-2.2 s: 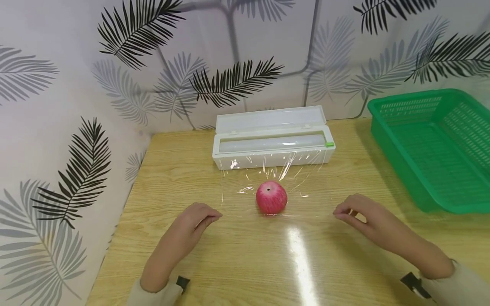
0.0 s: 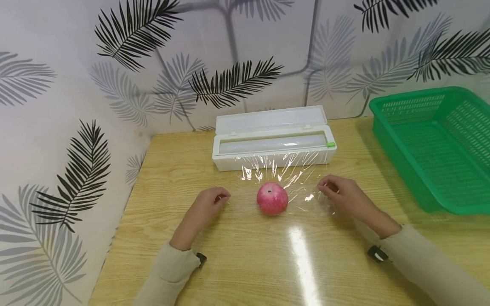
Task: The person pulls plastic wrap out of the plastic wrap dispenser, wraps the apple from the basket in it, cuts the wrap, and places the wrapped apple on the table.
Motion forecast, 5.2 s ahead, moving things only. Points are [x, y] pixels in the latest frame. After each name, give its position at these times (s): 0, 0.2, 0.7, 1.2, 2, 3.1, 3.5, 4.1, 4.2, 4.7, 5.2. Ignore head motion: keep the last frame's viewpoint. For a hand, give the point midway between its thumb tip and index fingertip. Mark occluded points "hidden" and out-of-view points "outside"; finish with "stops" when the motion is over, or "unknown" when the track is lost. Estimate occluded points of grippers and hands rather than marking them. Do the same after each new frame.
left hand: [232, 194] [233, 197] [234, 197] [232, 195] [232, 193] [248, 202] [265, 207] [266, 200] [265, 199] [266, 196] [268, 194]
right hand: [314, 185] [314, 189] [312, 192] [317, 190] [319, 186] [303, 193] [282, 205] [276, 201] [275, 200] [273, 196] [271, 194]

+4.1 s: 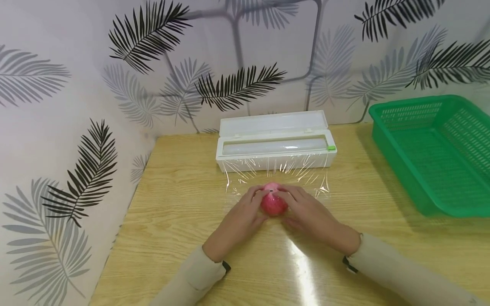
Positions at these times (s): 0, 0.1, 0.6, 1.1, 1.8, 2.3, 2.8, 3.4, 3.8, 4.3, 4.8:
red apple: [273, 200] [273, 200] [273, 197] [273, 197] [271, 194] [272, 192] [274, 190] [274, 189] [273, 186] [272, 173] [271, 167]
clear plastic wrap sheet: [276, 181] [276, 181] [276, 180] [276, 180] [275, 178] [274, 179] [275, 178] [275, 177] [275, 175] [274, 169] [273, 164]
left hand: [268, 200] [268, 199] [268, 197] [270, 195] [270, 192] [269, 189] [270, 186] [270, 185] [272, 189] [269, 172] [267, 163]
right hand: [278, 202] [277, 201] [275, 197] [273, 195] [271, 192] [271, 191] [276, 188] [276, 187] [276, 185] [277, 170] [277, 163]

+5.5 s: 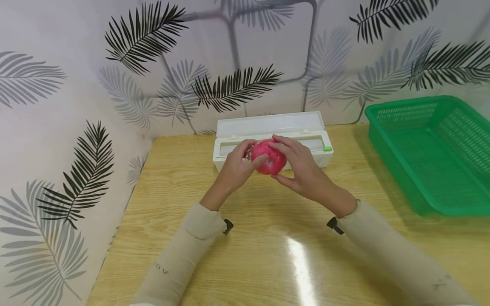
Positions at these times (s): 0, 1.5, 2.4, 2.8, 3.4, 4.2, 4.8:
red apple: [269, 157] [271, 141] [273, 138] [274, 139] [273, 147] [269, 157] [269, 158]
clear plastic wrap sheet: [268, 157] [272, 146] [273, 142] [274, 142] [273, 149] [272, 159] [271, 159]
right hand: [270, 162] [271, 145] [271, 136] [270, 135] [273, 139] [274, 159] [271, 157]

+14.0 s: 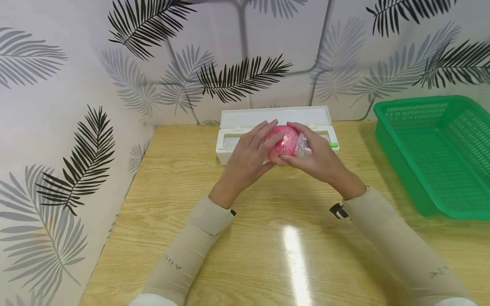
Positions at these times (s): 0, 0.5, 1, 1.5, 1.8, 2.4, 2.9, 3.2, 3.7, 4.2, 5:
clear plastic wrap sheet: [286, 145] [284, 147] [280, 149] [278, 149] [277, 151] [282, 151] [287, 147] [288, 147] [287, 149] [281, 154] [281, 152]
right hand: [283, 142] [284, 141] [286, 155] [283, 154] [282, 155] [283, 152] [286, 148] [285, 147] [285, 146] [283, 157] [284, 154]

